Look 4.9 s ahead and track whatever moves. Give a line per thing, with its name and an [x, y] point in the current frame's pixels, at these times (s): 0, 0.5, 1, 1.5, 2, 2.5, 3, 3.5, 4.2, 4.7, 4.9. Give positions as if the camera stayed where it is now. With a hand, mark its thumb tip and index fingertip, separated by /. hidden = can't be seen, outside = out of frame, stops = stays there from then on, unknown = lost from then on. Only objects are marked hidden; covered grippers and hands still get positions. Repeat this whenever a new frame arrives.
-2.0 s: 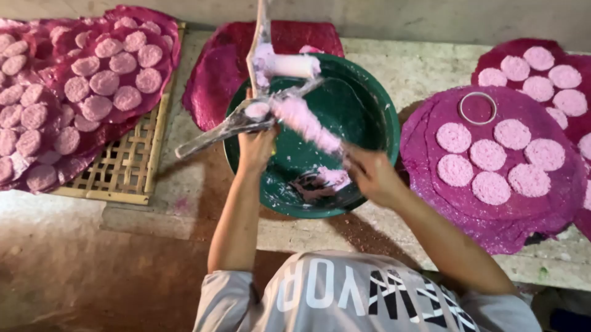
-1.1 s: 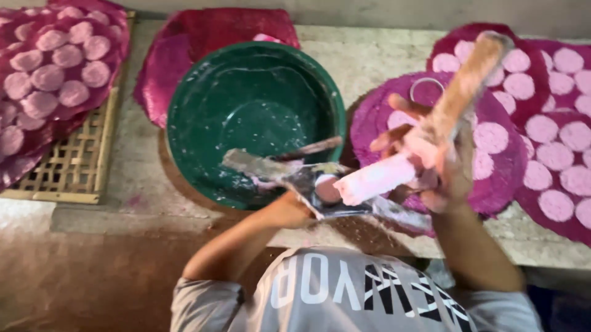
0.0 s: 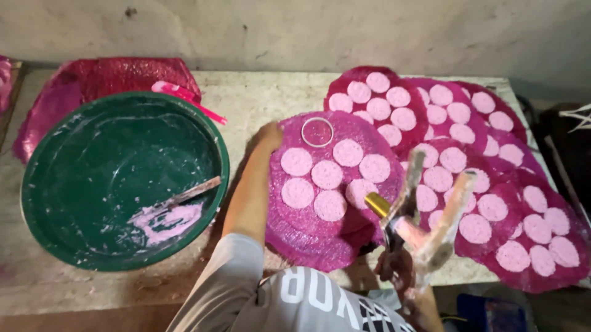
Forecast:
wooden dough press with brass barrel: [411, 231] [404, 209] [384, 219] [381, 226] [331, 211] [311, 180] [324, 179] [313, 183] [315, 176] [396, 217] [410, 223]
thin ring mold: [317, 132] [292, 175] [290, 192] [299, 195] [300, 199] [300, 199] [300, 199] [300, 199] [300, 199] [304, 200] [287, 184]
round magenta mesh sheet with pink dough discs: [332, 184] [335, 180] [320, 163] [323, 170] stops
round turntable stacked with magenta mesh sheets: [332, 190] [336, 185] [320, 166] [323, 172] stops
left hand: [284, 125]/[279, 123] [284, 220]/[274, 206] [283, 218]/[246, 187] [306, 215]/[282, 168] [274, 161]/[289, 148] [246, 134]/[257, 132] [266, 132]/[278, 133] [262, 132]/[269, 134] [259, 123]/[275, 124] [309, 223]/[292, 176] [296, 207]/[269, 162]
right hand: [398, 267]/[384, 245] [392, 267]/[378, 225] [370, 279]/[360, 239] [373, 278]/[362, 244] [376, 226]/[351, 247] [345, 189]/[339, 221] [350, 189]/[355, 208] [340, 192]/[340, 223] [341, 188]/[340, 210] [407, 255]/[386, 227] [422, 266]/[397, 232]

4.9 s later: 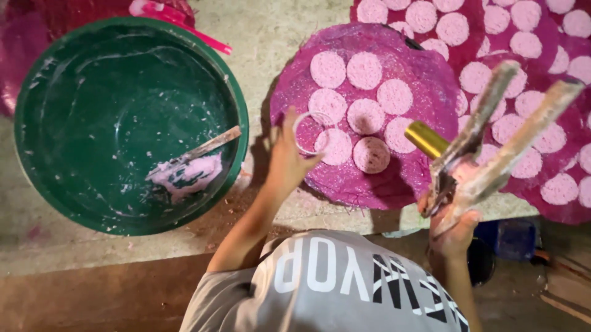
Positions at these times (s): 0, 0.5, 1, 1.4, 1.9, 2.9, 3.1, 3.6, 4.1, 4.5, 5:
wooden dough press with brass barrel: [464, 171] [466, 171] [398, 152] [321, 147] [317, 141] [312, 135] [311, 132] [403, 161] [297, 39] [221, 53] [227, 63]
thin ring mold: [314, 133] [299, 128] [313, 160] [303, 161] [303, 161] [303, 161] [303, 161] [312, 165] [265, 218] [220, 226] [220, 226]
round magenta mesh sheet with pink dough discs: [364, 115] [367, 116] [366, 122] [356, 131] [356, 131] [356, 131] [356, 131] [356, 131] [356, 131] [356, 131] [349, 148]
round turntable stacked with magenta mesh sheets: [364, 118] [366, 118] [368, 123] [367, 131] stops
left hand: [325, 158]/[291, 108] [276, 131]/[269, 121] [296, 160]/[271, 129] [225, 98]/[254, 103] [240, 105]/[255, 113] [235, 89]/[253, 99] [232, 86]/[254, 96] [320, 190]/[299, 136] [265, 244]/[248, 192] [232, 247]/[217, 215] [271, 175]/[262, 155]
right hand: [481, 220]/[443, 180] [484, 224]/[439, 187] [443, 183]/[402, 186] [368, 137]/[373, 175] [349, 137]/[372, 164] [352, 131]/[364, 157] [346, 130]/[355, 154] [434, 195]/[391, 185] [310, 86]/[315, 77] [233, 76]/[243, 70] [401, 93]/[409, 86]

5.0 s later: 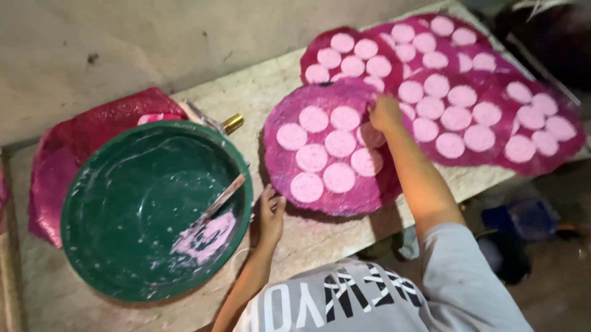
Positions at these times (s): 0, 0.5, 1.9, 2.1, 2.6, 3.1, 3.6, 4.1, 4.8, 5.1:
wooden dough press with brass barrel: [211, 124] [211, 124] [211, 124] [211, 124] [244, 107] [358, 57] [419, 178] [239, 255] [113, 295] [100, 293]
thin ring mold: [248, 264] [248, 264] [248, 264] [261, 256] [294, 237] [343, 149] stops
round magenta mesh sheet with pink dough discs: [337, 146] [368, 125] [468, 130] stops
left hand: [284, 198]/[272, 184] [298, 148]/[294, 150] [292, 216]/[282, 201] [281, 241]/[267, 224] [281, 235]/[280, 233] [331, 138]/[321, 127] [394, 202]/[392, 188] [226, 293]/[232, 279] [203, 267]/[198, 253] [195, 269]/[186, 256]
right hand: [367, 102]/[371, 95] [391, 86]/[392, 84] [380, 129]/[378, 117] [295, 136]/[291, 122] [252, 129]/[254, 118] [382, 84]/[372, 89] [437, 182]/[419, 163] [355, 203]/[349, 185] [210, 234]/[182, 265] [227, 226]/[184, 247]

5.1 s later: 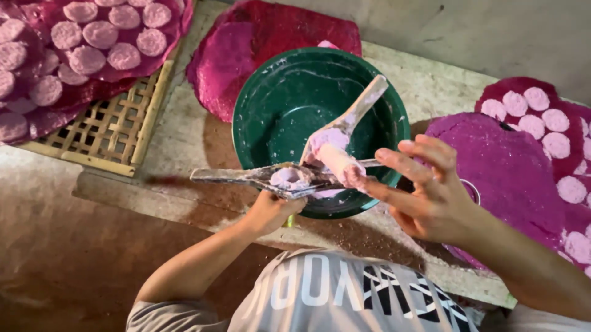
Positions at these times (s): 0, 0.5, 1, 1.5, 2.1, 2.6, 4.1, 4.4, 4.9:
wooden dough press with brass barrel: [303, 173] [261, 166] [258, 194] [265, 175] [262, 166] [271, 169] [265, 155] [261, 154] [241, 136]
wooden spatula: [365, 164] [347, 174] [364, 204] [363, 196] [366, 174] [358, 193] [353, 197] [358, 202] [409, 168]
left hand: [305, 201]/[307, 186] [271, 184]/[269, 178] [286, 200]/[283, 195] [285, 183]/[284, 178] [281, 185]/[282, 180] [287, 181]/[285, 174] [286, 164]/[281, 157] [282, 164]/[279, 160] [263, 143]/[252, 124]
right hand: [396, 194]/[366, 186] [374, 178]/[371, 171] [400, 223]/[387, 206] [398, 200]/[392, 194] [388, 187]/[386, 181] [375, 201]/[373, 204] [381, 199]/[365, 189] [386, 206]/[373, 199] [442, 185]/[424, 164]

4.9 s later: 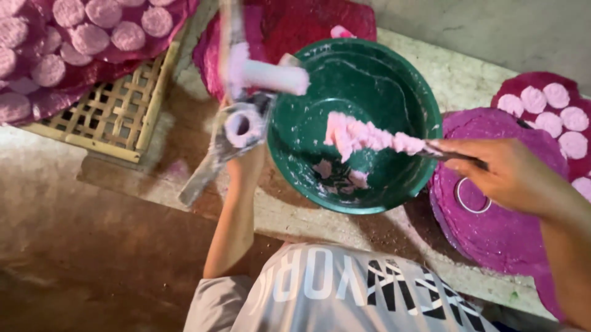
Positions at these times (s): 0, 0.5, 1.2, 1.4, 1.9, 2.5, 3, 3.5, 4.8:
wooden dough press with brass barrel: [245, 115] [321, 136] [292, 101] [296, 103] [310, 111] [312, 131] [302, 121] [292, 103] [397, 153]
wooden spatula: [416, 148] [383, 144] [340, 149] [363, 135] [376, 148] [394, 153] [409, 151] [406, 136] [408, 162]
left hand: [267, 123]/[255, 104] [330, 141]/[328, 93] [304, 102]/[288, 76] [308, 110]/[300, 87] [304, 111]/[297, 68] [327, 138]/[327, 99] [324, 135]/[311, 82] [301, 101]/[293, 76] [372, 184]/[388, 176]
right hand: [449, 164]/[432, 143] [436, 162]/[404, 142] [362, 181]/[358, 153] [379, 168]/[371, 146] [394, 155]/[386, 149] [440, 177]/[425, 149] [465, 186]/[447, 158] [428, 164]/[417, 133] [511, 163]/[445, 99]

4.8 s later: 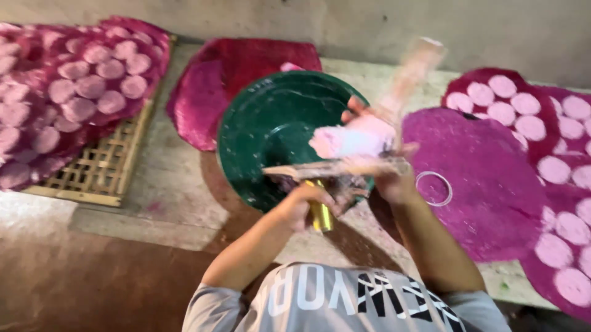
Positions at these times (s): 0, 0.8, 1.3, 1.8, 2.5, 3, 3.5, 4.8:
wooden dough press with brass barrel: [337, 166] [478, 233] [492, 200] [450, 175] [449, 167] [455, 165] [465, 164] [586, 230]
left hand: [327, 199]/[341, 189] [473, 261]/[487, 211] [402, 138]/[443, 124] [374, 133]/[388, 132] [383, 123]/[396, 123] [390, 124]/[404, 123] [395, 120]/[427, 121] [425, 213]/[420, 171]
right hand: [417, 155]/[362, 113] [526, 244]/[543, 178] [548, 207]/[507, 232] [490, 182]/[490, 222] [482, 180]/[485, 210] [491, 175]/[497, 205] [497, 172]/[495, 198] outside/[539, 245]

